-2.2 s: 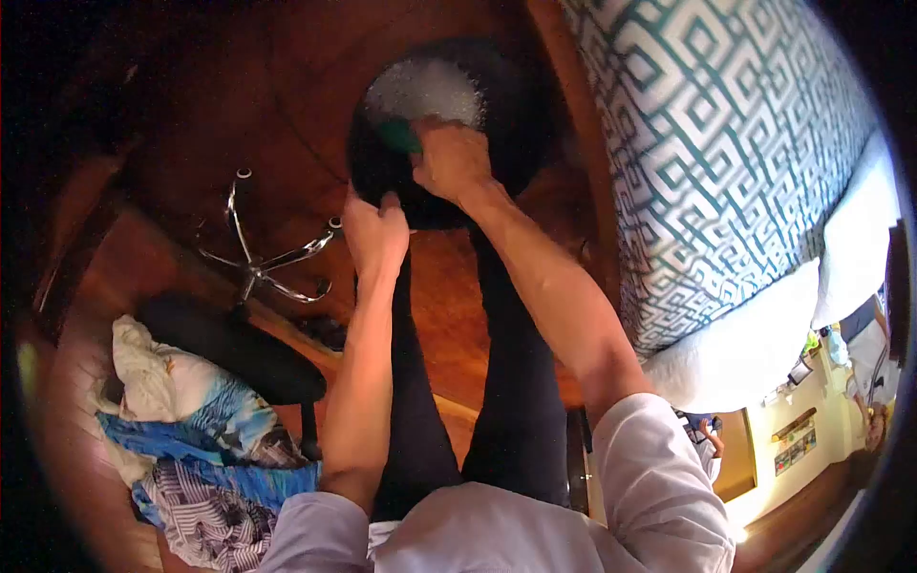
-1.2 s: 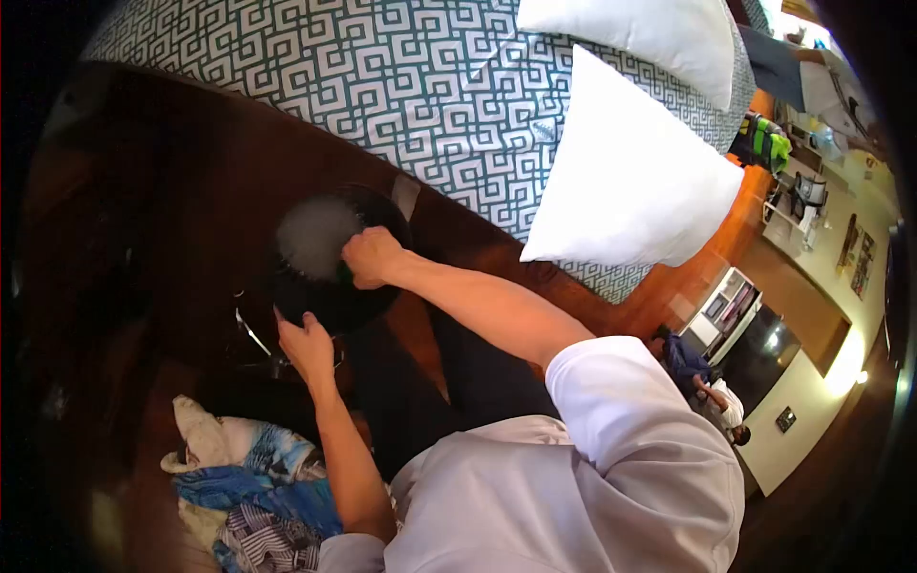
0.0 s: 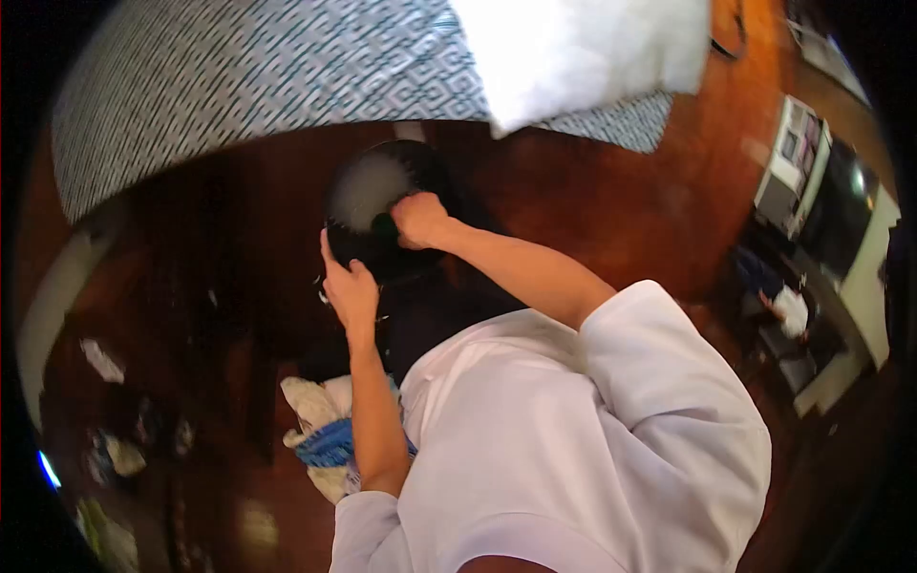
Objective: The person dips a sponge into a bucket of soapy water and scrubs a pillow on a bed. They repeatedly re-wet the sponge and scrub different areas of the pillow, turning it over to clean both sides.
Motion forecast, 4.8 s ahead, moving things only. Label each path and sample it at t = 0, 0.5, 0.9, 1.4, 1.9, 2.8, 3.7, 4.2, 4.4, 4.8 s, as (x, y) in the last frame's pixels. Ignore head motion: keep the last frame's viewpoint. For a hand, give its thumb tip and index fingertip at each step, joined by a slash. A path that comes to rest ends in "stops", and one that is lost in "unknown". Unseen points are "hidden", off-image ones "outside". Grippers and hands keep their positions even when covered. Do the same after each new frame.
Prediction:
black bucket: (388, 209) (523, 203) (571, 183) (555, 159) (571, 161) stops
green scrubbing sponge: (388, 225) (492, 203) (544, 177) (543, 153) (528, 153) (541, 146) (541, 143) (561, 163) stops
white pillow: (587, 50) (587, 50) (587, 50) (587, 50) (587, 50) (587, 50) outside outside stops
left hand: (351, 257)/(321, 226) (477, 221)/(465, 181) (529, 188)/(518, 163) (518, 159)/(506, 145) (543, 159)/(537, 147) (518, 102)/(514, 106) (437, 7)/(414, 10) outside stops
right hand: (410, 234)/(410, 222) (501, 217)/(503, 207) (545, 187)/(544, 185) (540, 155)/(541, 161) (532, 147)/(528, 148) (549, 147)/(548, 143) (552, 145)/(549, 140) (567, 165)/(566, 157) stops

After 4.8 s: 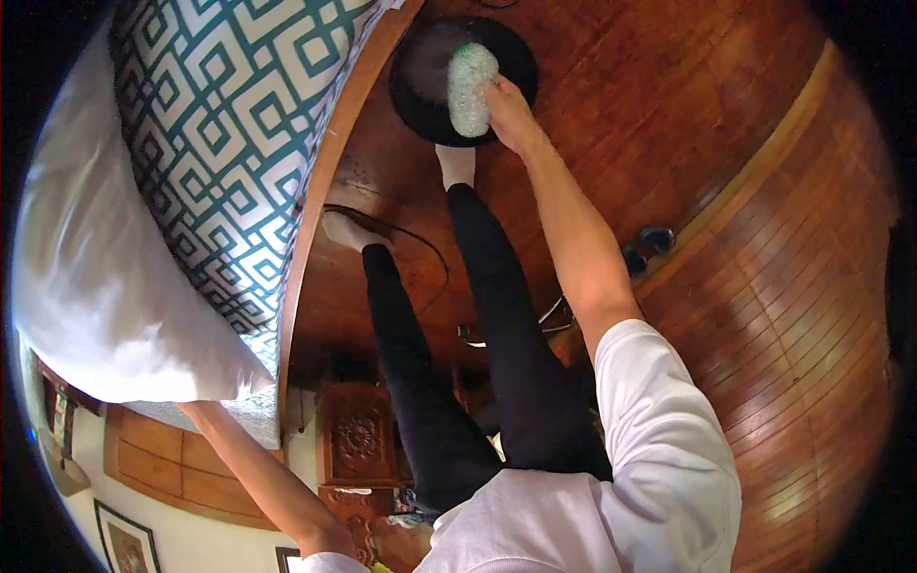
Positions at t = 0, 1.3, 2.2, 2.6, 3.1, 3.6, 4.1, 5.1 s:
green scrubbing sponge: (471, 90) (88, 408) hidden (111, 384) hidden hidden (89, 366) hidden
white pillow: (97, 286) (77, 369) (99, 362) (72, 330) (68, 332) (76, 346) (59, 342) (66, 338)
left hand: (152, 366)/(157, 347) (141, 407)/(150, 383) (133, 387)/(142, 379) (138, 377)/(137, 358) (138, 380)/(141, 364) (121, 382)/(122, 362) (131, 392)/(132, 372) (132, 381)/(133, 363)
right hand: (477, 78)/(466, 68) (104, 410)/(77, 404) unknown

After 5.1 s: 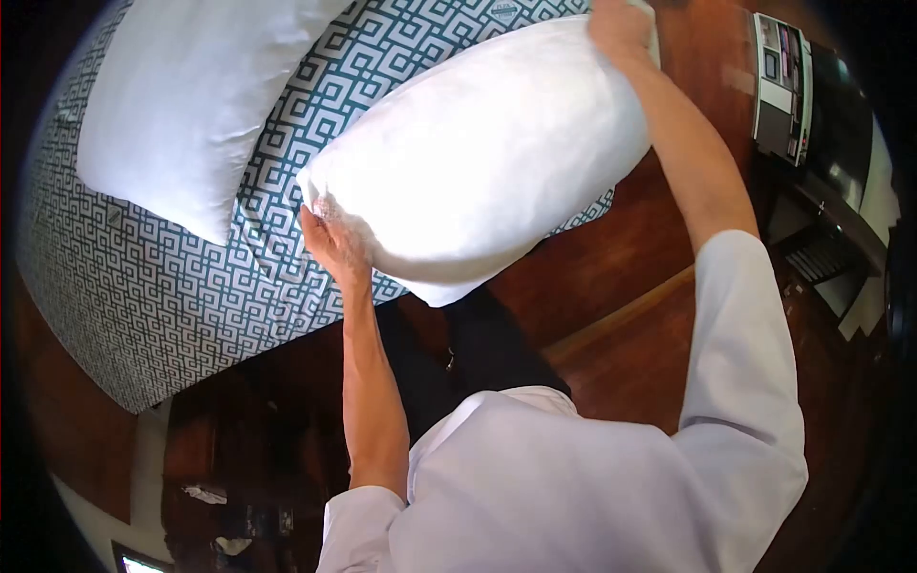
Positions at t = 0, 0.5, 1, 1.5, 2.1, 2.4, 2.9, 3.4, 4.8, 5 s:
green scrubbing sponge: (623, 14) (417, 158) (369, 232) (447, 160) (508, 103) (593, 32) (520, 66) (392, 175) (416, 200) (644, 76)
white pillow: (480, 155) (488, 155) (480, 140) (480, 147) (488, 133) (484, 135) (488, 131) (476, 143) (469, 151) (457, 153)
left hand: (328, 205)/(331, 194) (335, 201)/(337, 184) (313, 210)/(321, 190) (340, 209)/(324, 222) (335, 202)/(333, 203) (344, 193)/(337, 196) (339, 197)/(335, 198) (324, 224)/(342, 212) (329, 205)/(334, 199) (311, 211)/(317, 206)
right hand: (605, 8)/(603, 10) (414, 175)/(401, 151) (365, 252)/(353, 219) (447, 179)/(432, 145) (535, 103)/(526, 85) (590, 38)/(586, 18) (517, 70)/(512, 49) (399, 191)/(388, 155) (416, 203)/(402, 178) (613, 80)/(617, 66)

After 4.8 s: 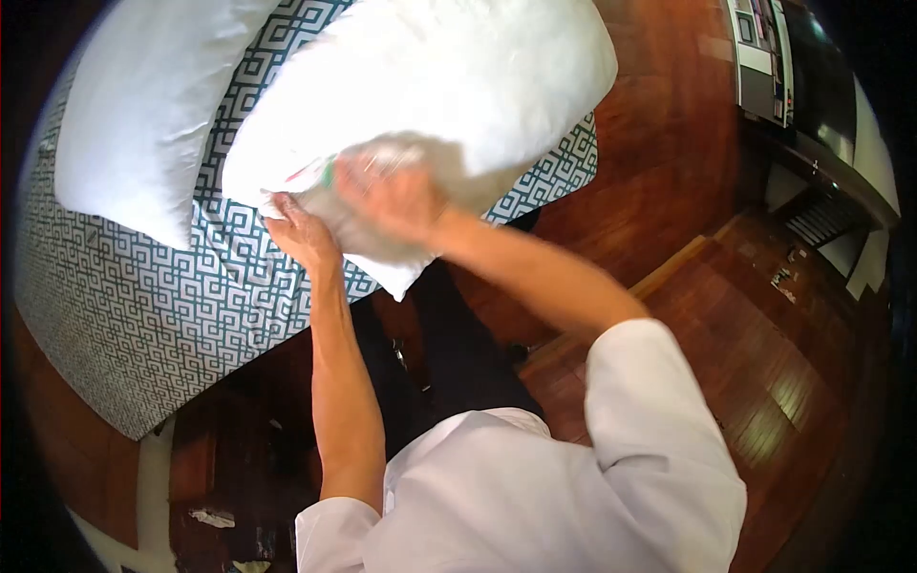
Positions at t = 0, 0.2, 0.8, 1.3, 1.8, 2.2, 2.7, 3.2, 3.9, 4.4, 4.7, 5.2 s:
green scrubbing sponge: (365, 170) (599, 11) outside outside outside outside outside (295, 135) outside (481, 14) (258, 232) (295, 227)
white pillow: (423, 117) (412, 123) (415, 116) (418, 108) (413, 109) (418, 97) (411, 107) (396, 133) (363, 155) (374, 152) (394, 135) (396, 147)
left hand: (279, 192)/(287, 187) (263, 201)/(273, 198) (254, 204)/(256, 212) (259, 200)/(259, 207) (255, 198)/(258, 208) (262, 198)/(264, 207) (235, 226)/(249, 214) (246, 222)/(261, 226) (246, 224)/(263, 229) (247, 218)/(263, 221) (240, 223)/(248, 214) (233, 220)/(248, 217)
right hand: (367, 175)/(347, 148) (566, 20)/(568, 7) outside outside outside outside outside (293, 141)/(287, 123) outside (448, 31)/(442, 12) (270, 221)/(265, 208) (320, 205)/(292, 185)

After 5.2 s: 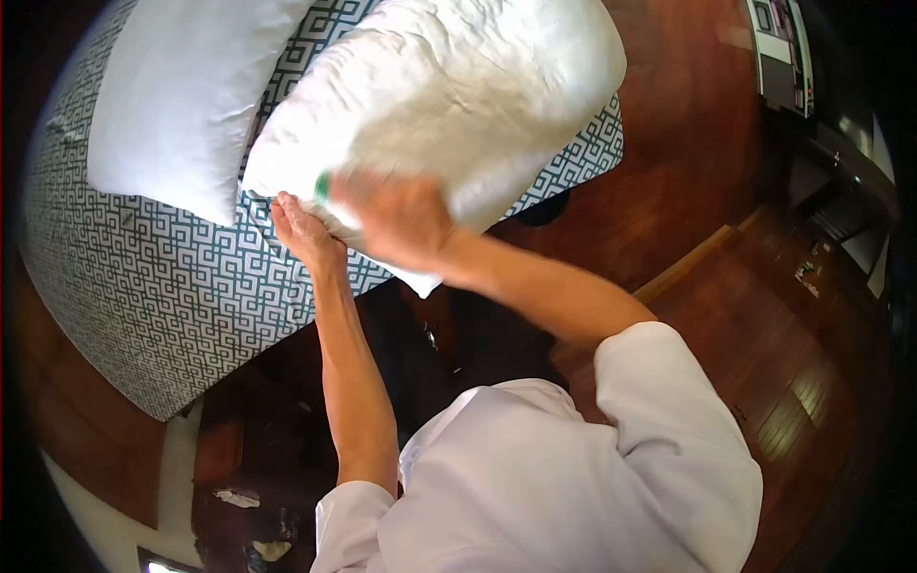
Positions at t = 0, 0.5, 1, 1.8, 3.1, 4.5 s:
green scrubbing sponge: (351, 193) (464, 77) (604, 19) (495, 57) (646, 19) (512, 182)
white pillow: (441, 126) (429, 126) (439, 117) (458, 95) (454, 107) (315, 185)
left hand: (283, 191)/(297, 190) (299, 214)/(311, 215) (333, 185)/(332, 178) (327, 185)/(339, 187) (324, 189)/(333, 191) (346, 230)/(326, 233)
right hand: (376, 174)/(350, 154) (459, 96)/(450, 65) (581, 23)/(581, 3) (546, 27)/outside outside (505, 173)/(512, 171)

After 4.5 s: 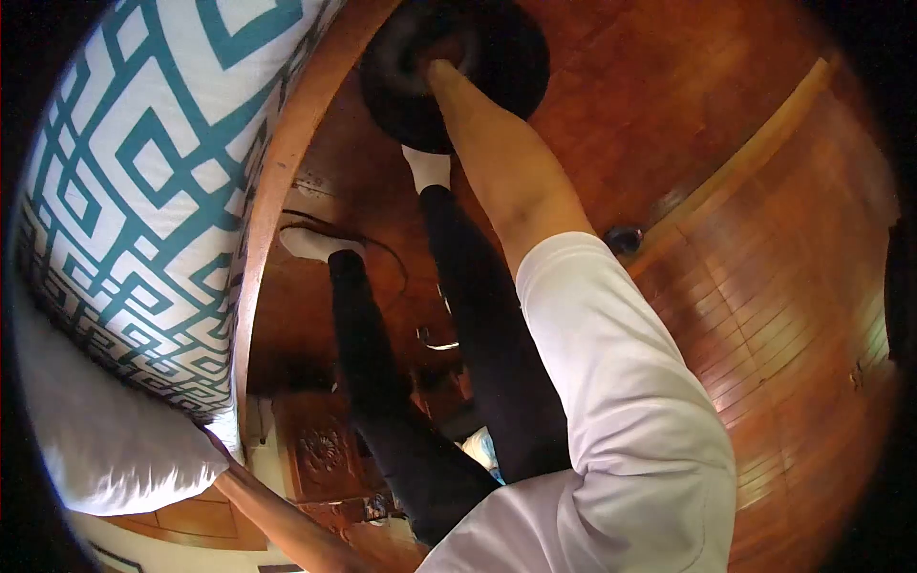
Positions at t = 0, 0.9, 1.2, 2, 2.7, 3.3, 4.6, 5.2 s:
green scrubbing sponge: (444, 50) (428, 69) (448, 61) outside outside (192, 562) hidden hidden
white pillow: (107, 423) (77, 382) (76, 372) (102, 378) (112, 472) (80, 426) (46, 395) (35, 352)
left hand: (164, 410)/(166, 399) (161, 426)/(163, 405) (159, 430)/(162, 405) (146, 474)/(146, 431) (140, 487)/(142, 466) (136, 458)/(132, 445) (129, 502)/(134, 458) (135, 496)/(139, 456)
right hand: (419, 45)/(438, 32) (432, 58)/(435, 43) (448, 46)/(449, 30) outside unknown

